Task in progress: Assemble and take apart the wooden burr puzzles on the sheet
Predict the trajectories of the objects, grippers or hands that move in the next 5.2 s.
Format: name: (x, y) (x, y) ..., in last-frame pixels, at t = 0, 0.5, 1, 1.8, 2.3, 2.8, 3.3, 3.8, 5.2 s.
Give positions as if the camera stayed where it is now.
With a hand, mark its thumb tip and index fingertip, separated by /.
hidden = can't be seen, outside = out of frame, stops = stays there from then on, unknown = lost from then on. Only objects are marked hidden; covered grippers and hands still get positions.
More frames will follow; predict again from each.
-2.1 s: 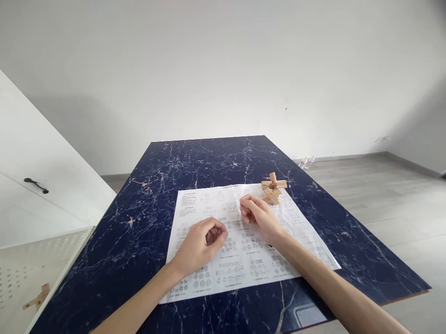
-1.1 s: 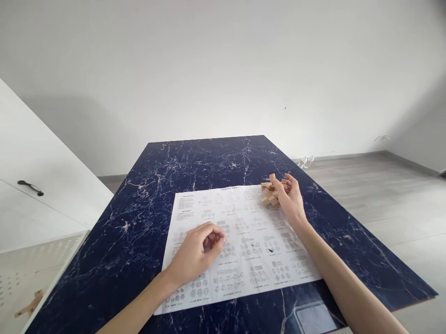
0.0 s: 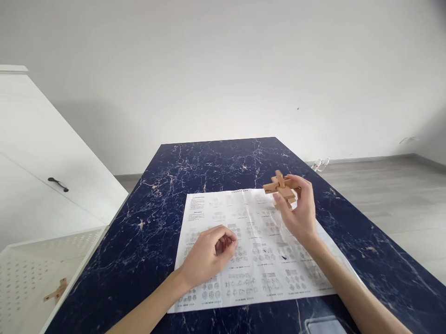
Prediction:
flat-slat wooden cross puzzle: (280, 186) (235, 227) (228, 219) (231, 219) (232, 219) (231, 218) (232, 219) (226, 214) (228, 221)
left hand: (238, 244)/(237, 249) (229, 228)/(234, 242) (224, 228)/(226, 237) (224, 232)/(226, 237) (227, 233)/(228, 236) (227, 233)/(227, 235) (227, 234)/(228, 239) (223, 229)/(224, 238) (232, 229)/(231, 250)
right hand: (276, 194)/(287, 178) (232, 252)/(238, 217) (238, 234)/(246, 211) (238, 226)/(251, 245) (239, 223)/(251, 242) (240, 224)/(250, 244) (242, 224)/(253, 245) (259, 203)/(259, 220) (245, 227)/(249, 237)

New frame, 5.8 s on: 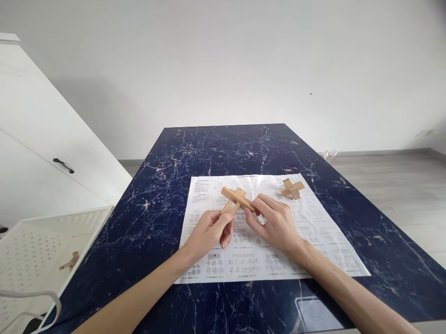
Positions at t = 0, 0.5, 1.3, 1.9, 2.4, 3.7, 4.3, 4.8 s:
flat-slat wooden cross puzzle: (236, 199) (237, 197) (234, 200) (237, 199) (234, 200) (243, 207) (238, 200) (235, 204)
left hand: (236, 211)/(231, 238) (234, 211)/(225, 238) (234, 215)/(226, 244) (233, 210)/(227, 240) (233, 210)/(224, 244) (247, 223)/(245, 241) (233, 210)/(236, 221) (221, 212)/(218, 213)
right hand: (250, 208)/(254, 219) (251, 202)/(258, 214) (248, 206)/(257, 217) (248, 205)/(257, 218) (246, 206)/(257, 219) (251, 201)/(243, 211) (252, 197)/(247, 197) (251, 200)/(249, 206)

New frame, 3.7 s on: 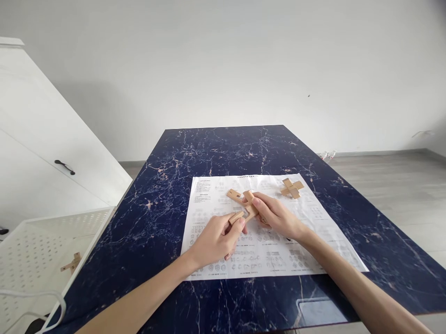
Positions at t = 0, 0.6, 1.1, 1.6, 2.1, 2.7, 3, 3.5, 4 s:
flat-slat wooden cross puzzle: (244, 205) (241, 199) (237, 202) (237, 202) (237, 204) (232, 214) (211, 196) (199, 195) (191, 195)
left hand: (248, 221)/(246, 238) (234, 208)/(238, 219) (222, 211)/(219, 212) (231, 216)/(226, 202) (239, 224)/(230, 204) (242, 224)/(239, 207) (217, 201)/(214, 193) (181, 181)/(188, 180) (221, 208)/(224, 210)
right hand: (251, 200)/(244, 209) (253, 196)/(248, 196) (252, 199)/(250, 205) (251, 198)/(252, 189) (254, 199)/(248, 193) (251, 208)/(238, 199) (250, 209)/(240, 201) (259, 203)/(250, 200) (295, 197)/(298, 186)

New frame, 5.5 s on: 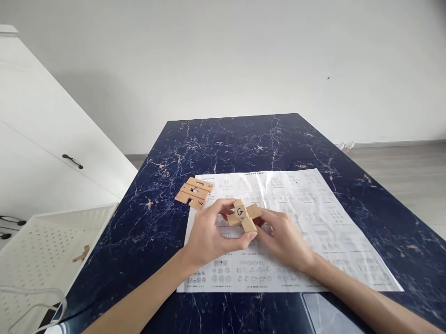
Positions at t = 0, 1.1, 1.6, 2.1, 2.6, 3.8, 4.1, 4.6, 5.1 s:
chunky light wooden burr puzzle: (244, 216) (246, 223) (246, 223) (248, 226) (249, 226) (250, 228) (248, 224) (246, 217) (245, 216)
left hand: (253, 235)/(242, 207) (255, 244)/(242, 209) (255, 244)/(240, 209) (259, 252)/(243, 210) (263, 254)/(244, 211) (259, 257)/(248, 210) (258, 254)/(246, 207) (256, 241)/(244, 205) (252, 235)/(240, 203)
right hand: (253, 224)/(252, 233) (246, 234)/(246, 237) (249, 234)/(247, 238) (252, 238)/(249, 243) (252, 236)/(243, 238) (252, 238)/(240, 236) (252, 236)/(240, 232) (249, 241)/(239, 215) (252, 213)/(246, 211)

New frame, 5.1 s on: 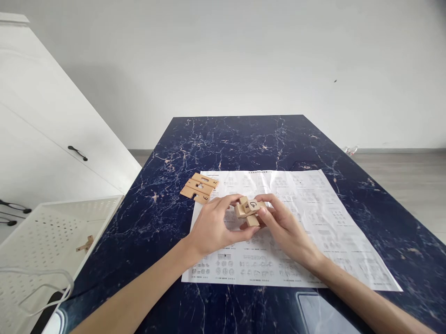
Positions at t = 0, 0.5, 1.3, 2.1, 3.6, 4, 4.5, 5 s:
left hand: (255, 229)/(245, 199) (254, 228)/(243, 208) (250, 215)/(245, 225) (246, 216)/(237, 222) (252, 218)/(252, 239) (246, 221)/(237, 226) (251, 226)/(234, 233) (251, 232)/(246, 233)
right hand: (257, 208)/(250, 206) (267, 199)/(263, 203) (260, 204)/(254, 216) (258, 208)/(250, 194) (263, 218)/(253, 190) (257, 214)/(250, 193) (258, 229)/(243, 207) (258, 221)/(253, 216)

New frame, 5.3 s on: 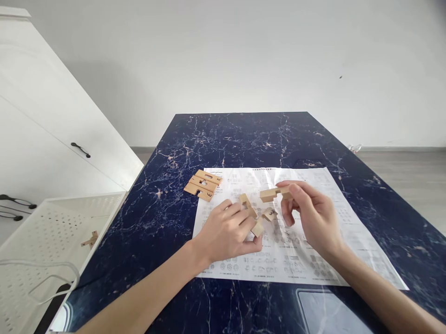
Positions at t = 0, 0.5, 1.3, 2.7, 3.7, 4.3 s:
chunky light wooden burr puzzle: (259, 210) (243, 202) (246, 207) (192, 206) stops
left hand: (257, 231)/(248, 233) (235, 206)/(220, 222) (254, 217)/(246, 195) (193, 217)/(184, 200) (180, 260)/(185, 250) (181, 256)/(185, 248)
right hand: (291, 184)/(277, 190) (266, 201)/(262, 194) (267, 200)/(257, 209) (276, 218)/(268, 218) (344, 264)/(328, 260) (339, 265)/(325, 260)

